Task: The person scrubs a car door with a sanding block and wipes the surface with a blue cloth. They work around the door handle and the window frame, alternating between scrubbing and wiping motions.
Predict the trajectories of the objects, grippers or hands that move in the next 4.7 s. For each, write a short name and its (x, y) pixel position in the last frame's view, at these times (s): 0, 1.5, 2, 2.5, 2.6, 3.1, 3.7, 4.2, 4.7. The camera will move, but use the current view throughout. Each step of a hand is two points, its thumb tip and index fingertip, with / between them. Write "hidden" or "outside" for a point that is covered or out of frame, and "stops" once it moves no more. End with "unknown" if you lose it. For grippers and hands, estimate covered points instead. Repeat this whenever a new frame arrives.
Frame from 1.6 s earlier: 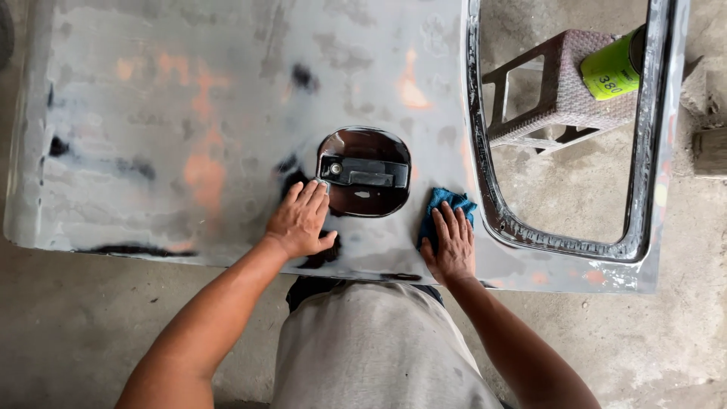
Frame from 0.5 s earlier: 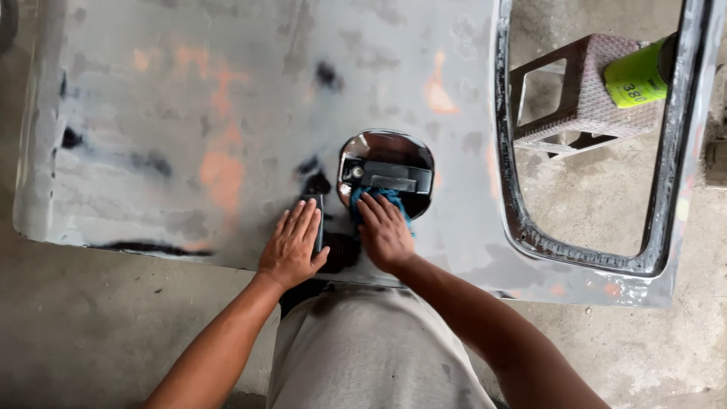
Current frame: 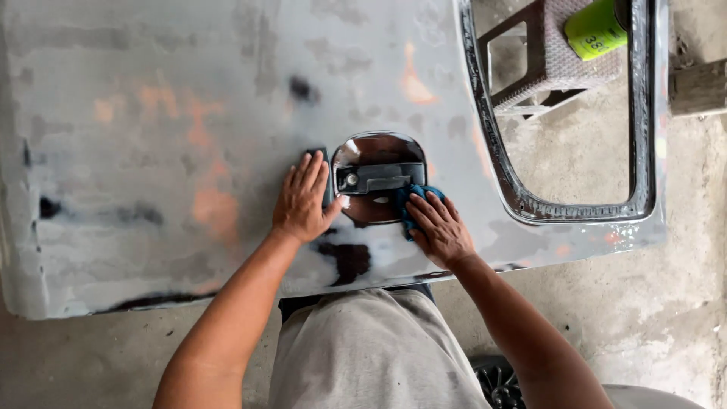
blue cloth: (419, 208) (469, 131) (471, 128) (471, 128) (470, 127) (470, 126) (471, 128) (301, 166) (310, 123)
dark sanding block: (317, 166) (419, 141) (402, 139) (392, 137) (362, 140) (366, 142) (342, 146) (291, 214) (267, 235)
left hand: (341, 198)/(322, 162) (406, 144)/(420, 135) (396, 150)/(411, 138) (386, 145)/(398, 135) (358, 147)/(366, 139) (365, 149)/(370, 141) (345, 161)/(346, 141) (292, 226)/(278, 209) (274, 262)/(263, 237)
right hand: (413, 232)/(409, 203) (445, 154)/(463, 124) (445, 153)/(464, 124) (446, 154)/(463, 123) (445, 153)/(463, 123) (446, 152)/(463, 122) (446, 154)/(463, 123) (309, 200)/(292, 176) (301, 166)/(296, 126)

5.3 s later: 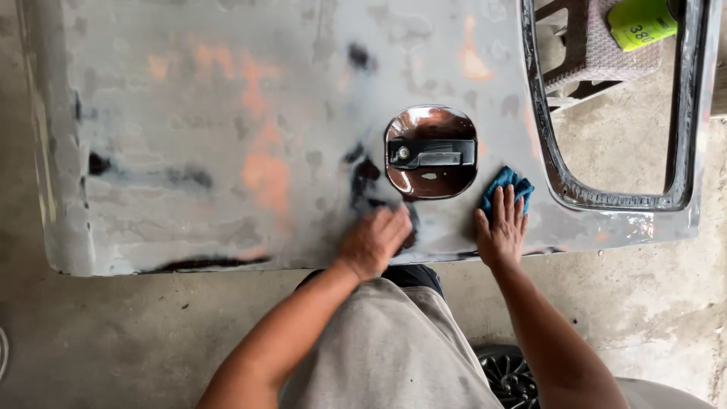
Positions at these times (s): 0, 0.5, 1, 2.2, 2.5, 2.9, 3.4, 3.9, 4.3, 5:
blue cloth: (505, 191) (505, 191) (505, 195) (502, 194) (502, 195) (428, 202) (334, 141) (397, 37) stops
dark sanding block: (399, 216) (413, 214) (410, 248) (416, 246) (331, 232) (284, 195) (293, 183) (333, 61) (329, 115) (331, 52)
left hand: (395, 239)/(406, 221) (409, 236)/(419, 216) (408, 271)/(416, 250) (413, 266)/(425, 249) (341, 257)/(339, 234) (294, 220)/(294, 195) (290, 210)/(292, 185) (328, 101)/(332, 70) (318, 142)/(328, 116) (350, 105)/(329, 62)
right hand: (479, 212)/(502, 187) (473, 212)/(499, 187) (473, 215)/(496, 188) (473, 216)/(493, 188) (474, 216)/(493, 189) (401, 231)/(417, 196) (336, 184)/(322, 150) (375, 76)/(383, 35) stops

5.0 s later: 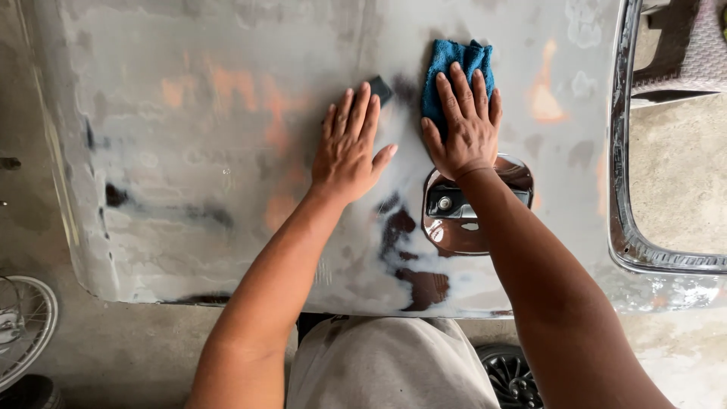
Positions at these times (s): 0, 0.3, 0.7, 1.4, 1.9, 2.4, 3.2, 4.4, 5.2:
blue cloth: (459, 75) (458, 74) (340, 133) (570, 105) (568, 106) (572, 103) (567, 89) (452, 271) (438, 292)
dark sanding block: (377, 92) (365, 235) (291, 187) (404, 89) (451, 66) (498, 48) (368, 151) (332, 271) (349, 272)
left hand: (394, 155)/(374, 104) (376, 279)/(369, 235) (326, 224)/(289, 194) (441, 142)/(404, 98) (479, 124)/(455, 71) (506, 117)/(498, 52) (396, 196)/(362, 157) (332, 316)/(328, 276) (358, 316)/(347, 275)
right hand: (425, 122)/(441, 72) (422, 122)/(437, 72) (345, 191)/(330, 147) (527, 137)/(556, 100) (528, 139)/(554, 102) (531, 140)/(554, 101) (518, 124)/(549, 79) (431, 305)/(442, 267) (413, 322)/(417, 285)

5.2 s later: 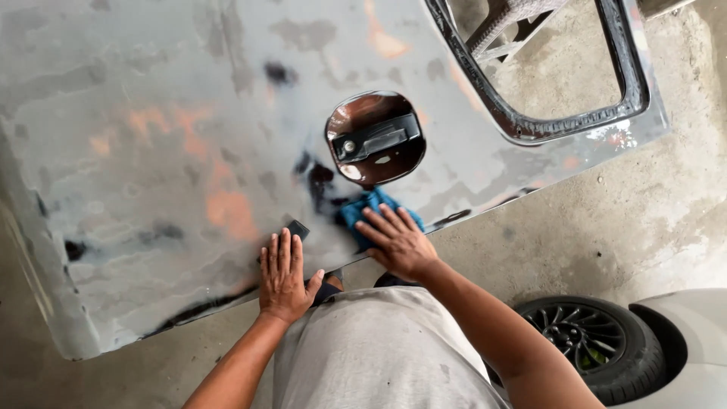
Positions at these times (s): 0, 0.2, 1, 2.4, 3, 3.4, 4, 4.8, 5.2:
blue cloth: (377, 219) (446, 181) (549, 146) (438, 192) (362, 223) (368, 213) (549, 159) (364, 232) (336, 233)
dark sanding block: (295, 232) (348, 218) (384, 216) (478, 172) (423, 190) (518, 165) (591, 136) (453, 200) (514, 159)
left hand: (319, 269)/(293, 234) (369, 255)/(345, 218) (433, 239)/(402, 211) (426, 190)/(419, 191) (378, 236)/(347, 212) (390, 213)/(353, 195) (573, 180)/(564, 141) (389, 235)/(352, 218) (359, 241)/(324, 217)
right hand: (367, 254)/(358, 222) (430, 214)/(426, 183) (533, 172)/(536, 143) (496, 166)/(480, 154) (430, 215)/(423, 197) (522, 187)/(517, 169) (589, 160)/(586, 142) (484, 223)/(460, 207) (515, 187)/(508, 169)

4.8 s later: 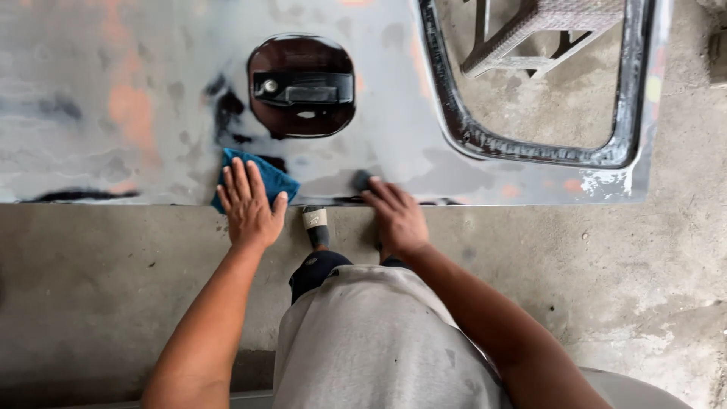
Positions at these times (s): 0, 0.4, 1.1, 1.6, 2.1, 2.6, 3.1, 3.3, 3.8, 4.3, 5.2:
blue cloth: (256, 181) (224, 170) (198, 161) (199, 161) (201, 71) outside outside outside outside outside outside
dark sanding block: (363, 182) (440, 161) (403, 157) (366, 148) (381, 39) outside outside outside outside outside outside
left hand: (283, 193)/(247, 161) (247, 188)/(217, 149) (223, 177)/(190, 137) (226, 173)/(190, 135) (234, 86)/(189, 44) outside outside outside outside outside outside
right hand: (388, 217)/(367, 191) (431, 192)/(431, 171) (393, 178)/(397, 160) (365, 178)/(366, 154) (361, 78)/(381, 46) (359, 12)/outside (358, 11)/outside (358, 11)/outside (358, 12)/outside (357, 9)/outside outside

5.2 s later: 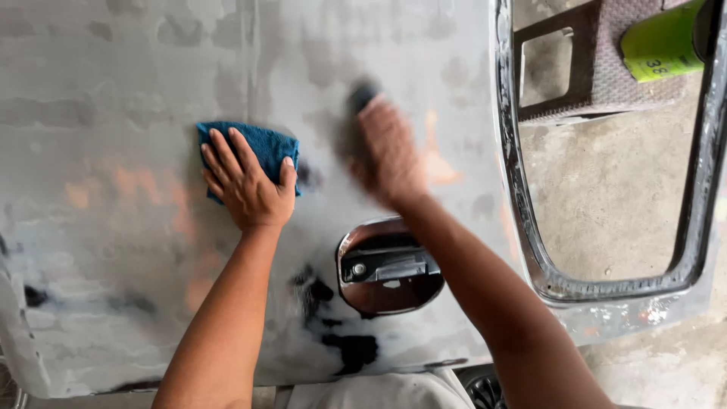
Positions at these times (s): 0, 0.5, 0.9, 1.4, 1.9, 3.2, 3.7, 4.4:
dark sanding block: (365, 97) (325, 110) (339, 60) (278, 135) (304, 59) (422, 69) (441, 68) (501, 137)
right hand: (349, 167)/(365, 110) (329, 175)/(329, 120) (340, 123)/(348, 69) (317, 139)/(296, 103) (320, 123)/(297, 92) (400, 116)/(428, 80) (437, 102)/(449, 79) (473, 166)/(480, 146)

